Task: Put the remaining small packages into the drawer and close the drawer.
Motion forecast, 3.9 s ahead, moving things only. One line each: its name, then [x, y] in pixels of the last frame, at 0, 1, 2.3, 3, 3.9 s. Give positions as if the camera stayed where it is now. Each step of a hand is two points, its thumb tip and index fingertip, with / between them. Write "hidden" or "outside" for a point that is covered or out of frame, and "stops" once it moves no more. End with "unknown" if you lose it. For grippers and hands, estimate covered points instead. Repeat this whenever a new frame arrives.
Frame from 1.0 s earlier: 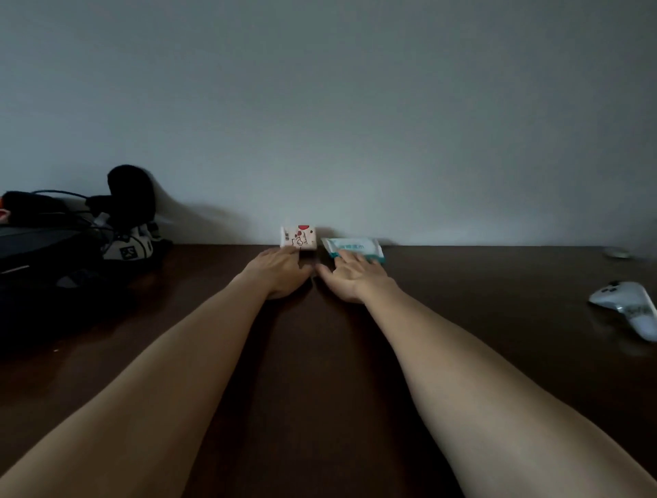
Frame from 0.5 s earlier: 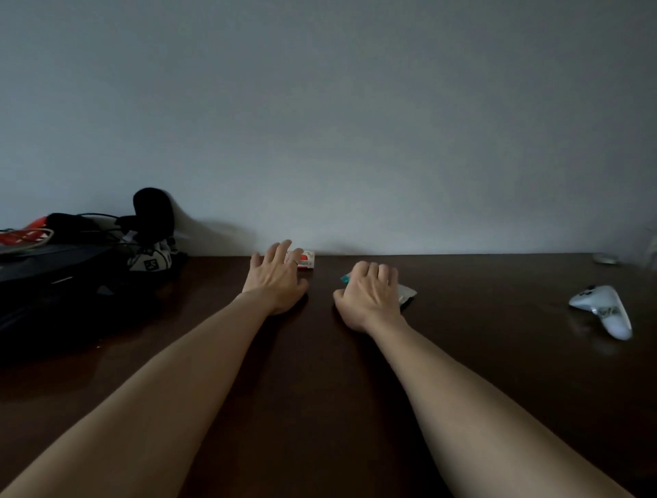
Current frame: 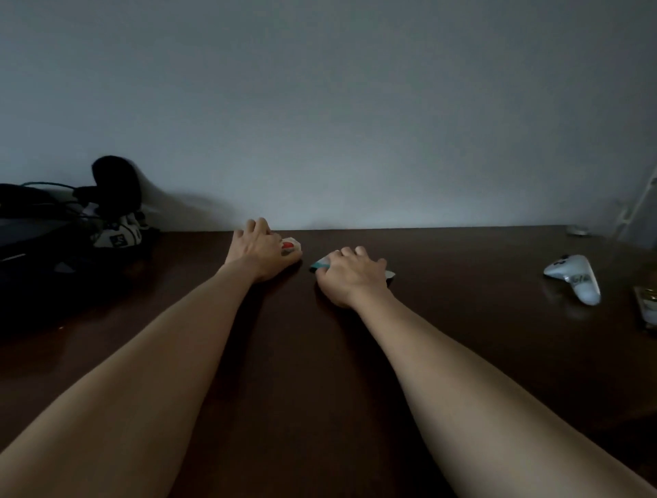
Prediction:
small white and red tissue pack: [287, 249] outside outside outside outside
white and teal wet wipes pack: [351, 270] outside outside outside outside
left hand: [300, 249]/[275, 246] outside outside outside outside
right hand: [323, 263]/[334, 258] outside outside outside outside

